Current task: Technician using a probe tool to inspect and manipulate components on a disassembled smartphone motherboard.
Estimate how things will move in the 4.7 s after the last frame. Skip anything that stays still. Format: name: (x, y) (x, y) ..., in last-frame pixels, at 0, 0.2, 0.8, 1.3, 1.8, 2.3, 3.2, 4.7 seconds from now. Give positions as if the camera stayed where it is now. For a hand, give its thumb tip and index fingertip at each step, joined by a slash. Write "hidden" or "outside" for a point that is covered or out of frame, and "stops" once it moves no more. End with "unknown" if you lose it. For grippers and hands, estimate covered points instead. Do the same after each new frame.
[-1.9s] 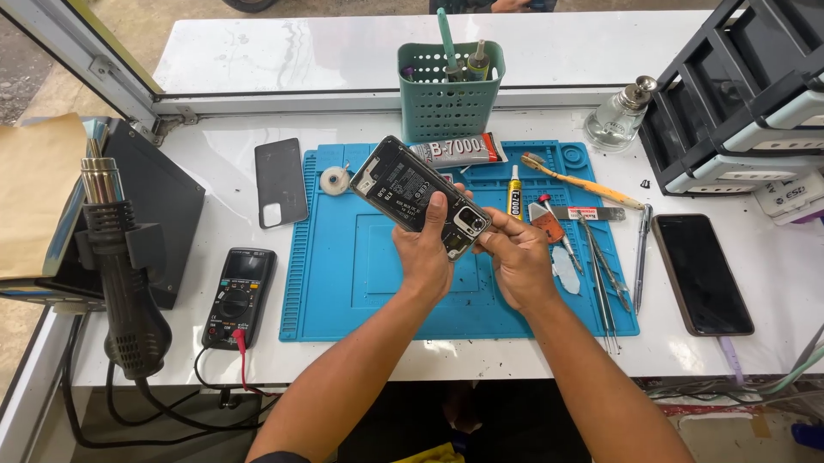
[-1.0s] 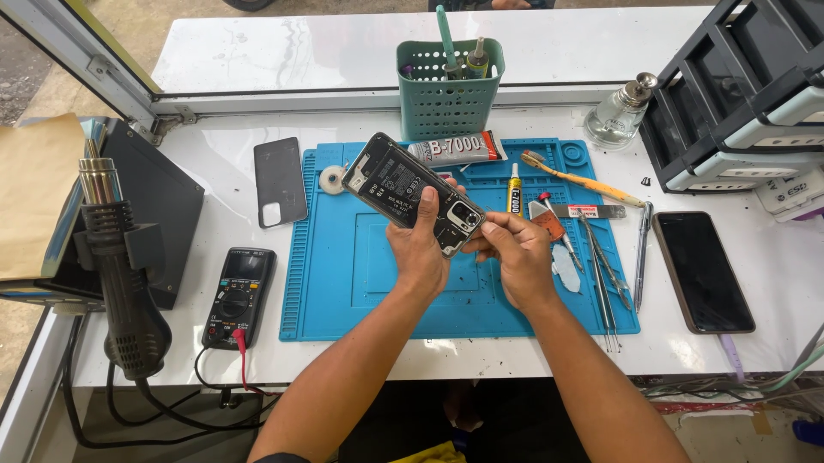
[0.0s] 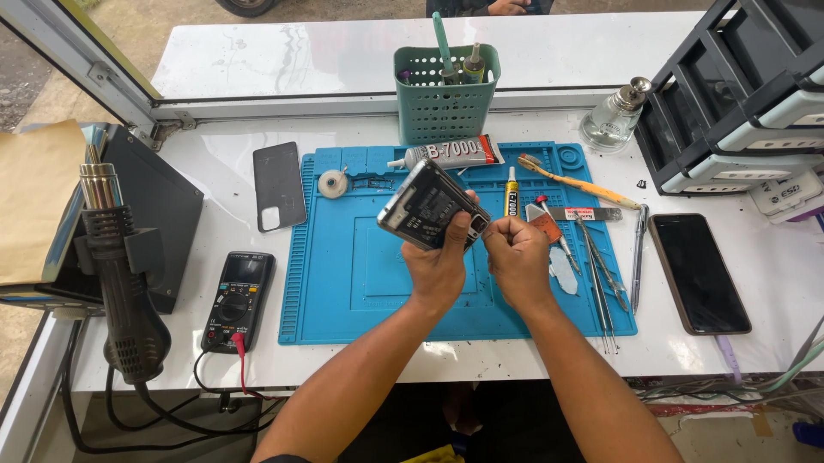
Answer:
disassembled smartphone: (433, 207) (422, 199) (409, 194) (413, 193) (415, 194) stops
left hand: (466, 215)/(459, 198) (453, 206)/(450, 192) (420, 185)/(425, 178) (435, 189)/(437, 178) (438, 193)/(438, 178) (439, 193)/(438, 178) (441, 194)/(441, 181) (446, 199)/(446, 186)
right hand: (486, 235)/(479, 242) (484, 243)/(478, 247) (480, 240)/(484, 213) (469, 245)/(475, 204) (472, 240)/(475, 205) (478, 237)/(478, 204) (476, 240)/(477, 204) (476, 241)/(473, 212)

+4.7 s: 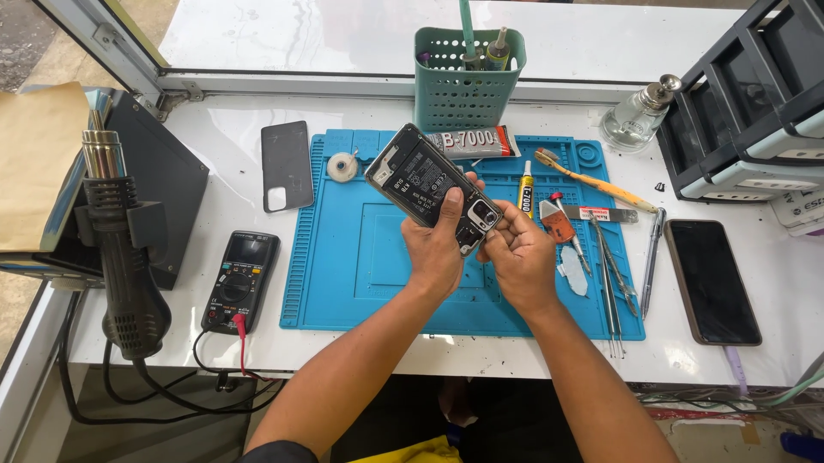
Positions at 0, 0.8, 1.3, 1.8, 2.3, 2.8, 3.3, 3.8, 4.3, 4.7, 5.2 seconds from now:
left hand: (463, 191)/(463, 177) (472, 198)/(475, 182) (461, 188)/(466, 175) (440, 178)/(439, 164) (438, 177)/(440, 164) (459, 184)/(462, 171) stops
right hand: (489, 236)/(487, 205) (495, 230)/(483, 239) (507, 223)/(496, 225) (491, 231)/(486, 230) (488, 239)/(480, 219) (494, 230)/(485, 215) (493, 237)/(490, 215) (497, 231)/(491, 214) (494, 235)/(489, 214) (487, 241)/(488, 213) (494, 234)/(490, 213)

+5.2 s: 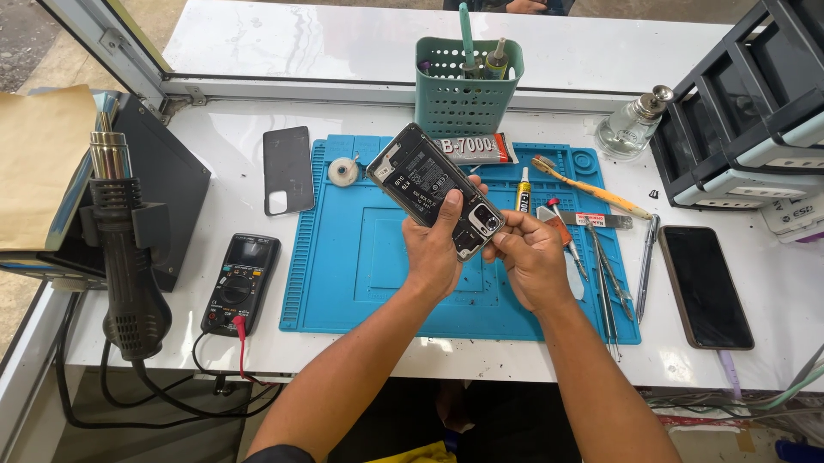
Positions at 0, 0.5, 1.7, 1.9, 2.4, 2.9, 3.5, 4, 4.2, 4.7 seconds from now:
disassembled smartphone: (434, 189) (433, 189) (435, 189) (434, 189) (438, 189) (438, 190) (437, 190) (441, 192) (431, 190) (455, 202)
left hand: (460, 191)/(465, 180) (459, 190)/(464, 178) (460, 192)/(463, 178) (459, 189)/(462, 177) (464, 194)/(467, 181) (464, 194)/(467, 180) (463, 193)/(466, 179) (468, 195)/(471, 182) (459, 191)/(463, 176) (486, 214)/(488, 196)
right hand: (493, 237)/(489, 217) (486, 243)/(489, 217) (482, 250)/(492, 219) (491, 240)/(492, 218) (490, 246)/(490, 220) (486, 251)/(491, 221) (489, 245)/(490, 220) (488, 245)/(494, 221) (485, 244)/(483, 226) (491, 243)/(508, 232)

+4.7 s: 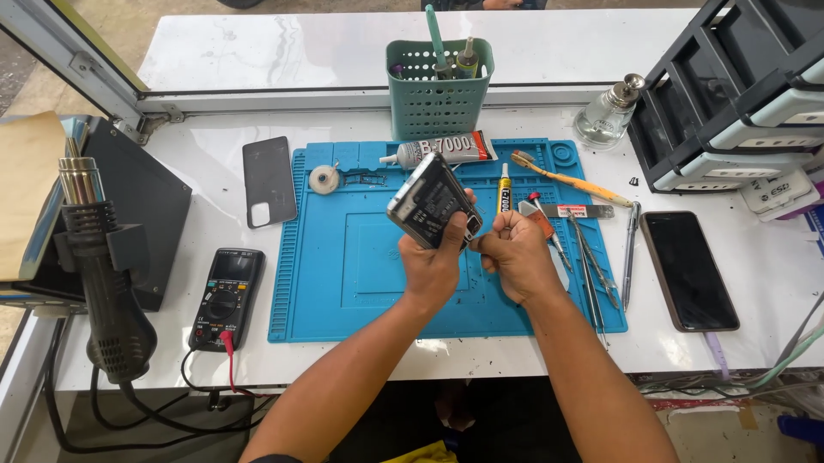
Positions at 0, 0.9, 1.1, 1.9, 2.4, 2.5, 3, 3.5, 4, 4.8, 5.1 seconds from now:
disassembled smartphone: (434, 203) (400, 190) (390, 186) (399, 187) (432, 199) (434, 200) (434, 206) (437, 209) (435, 206) (463, 230) (478, 250)
left hand: (462, 214)/(464, 195) (420, 187)/(422, 177) (402, 179)/(409, 167) (421, 183)/(423, 174) (456, 197)/(453, 197) (459, 201)/(454, 200) (457, 206)/(451, 204) (458, 210)/(455, 209) (457, 204)/(452, 207) (482, 235)/(474, 230) (493, 266)/(490, 256)
right hand: (474, 242)/(489, 230) (486, 242)/(479, 229) (480, 238)/(470, 228) (479, 244)/(487, 258) (481, 231)/(475, 235) (480, 233)/(475, 238) (471, 237)/(466, 246) (469, 235)/(467, 252) (474, 231)/(468, 250) (493, 215)/(486, 201) (515, 206)/(508, 186)

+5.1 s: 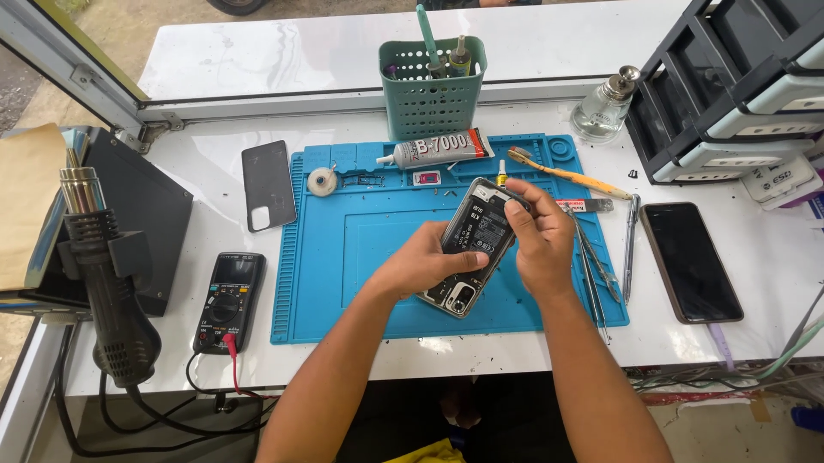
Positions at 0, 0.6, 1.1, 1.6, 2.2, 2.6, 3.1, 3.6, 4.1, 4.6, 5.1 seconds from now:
disassembled smartphone: (474, 247) (472, 256) (473, 254) (476, 256) (462, 264) (461, 267) (459, 271) (440, 290) (448, 287) (459, 273) (464, 263)
slim metal probe tool: (595, 257) (595, 257) (595, 257) (595, 257) (595, 257) (595, 257) (595, 257) (594, 257) (593, 257) (663, 276) (576, 312)
left hand: (489, 262)/(486, 253) (490, 264)/(493, 252) (487, 258)/(497, 245) (485, 260)/(499, 242) (470, 268)/(492, 233) (476, 265)/(497, 232) (474, 273)/(500, 239) (458, 312)/(463, 257) (476, 322)/(473, 235) (471, 243)/(454, 247) (452, 242)/(460, 229)
right hand: (508, 202)/(501, 183) (518, 198)/(500, 211) (519, 191)/(522, 208) (536, 188)/(521, 209) (507, 203)/(485, 205) (505, 205)/(482, 214) (503, 205)/(481, 213) (569, 196)/(564, 192) (607, 272)/(610, 288) (598, 296)/(613, 296) (525, 309)/(524, 308)

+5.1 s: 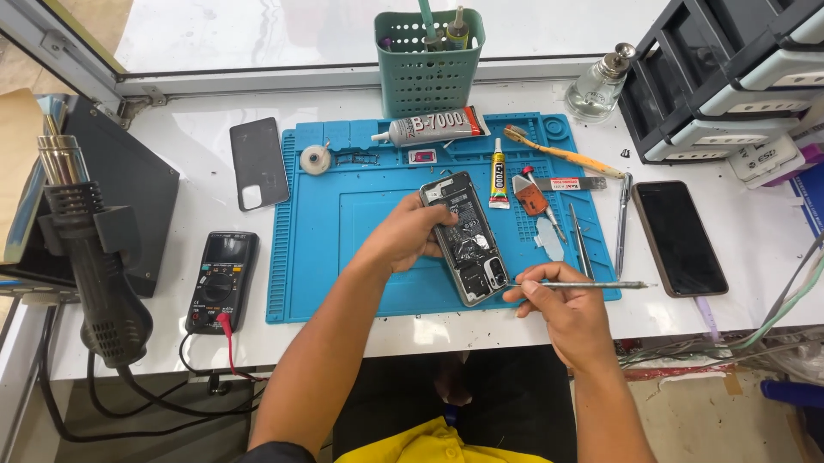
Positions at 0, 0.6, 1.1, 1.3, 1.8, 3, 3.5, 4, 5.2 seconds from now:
disassembled smartphone: (465, 238) (443, 250) (446, 254) stops
slim metal probe tool: (575, 284) (574, 288) (560, 298) (558, 299) (573, 296) (571, 288) (570, 301) (564, 304) (560, 309)
left hand: (454, 216)/(461, 205) (431, 210)/(396, 220) (425, 219)/(402, 206) (431, 219)/(404, 213) (432, 220)/(410, 215) (444, 220)/(417, 202) stops

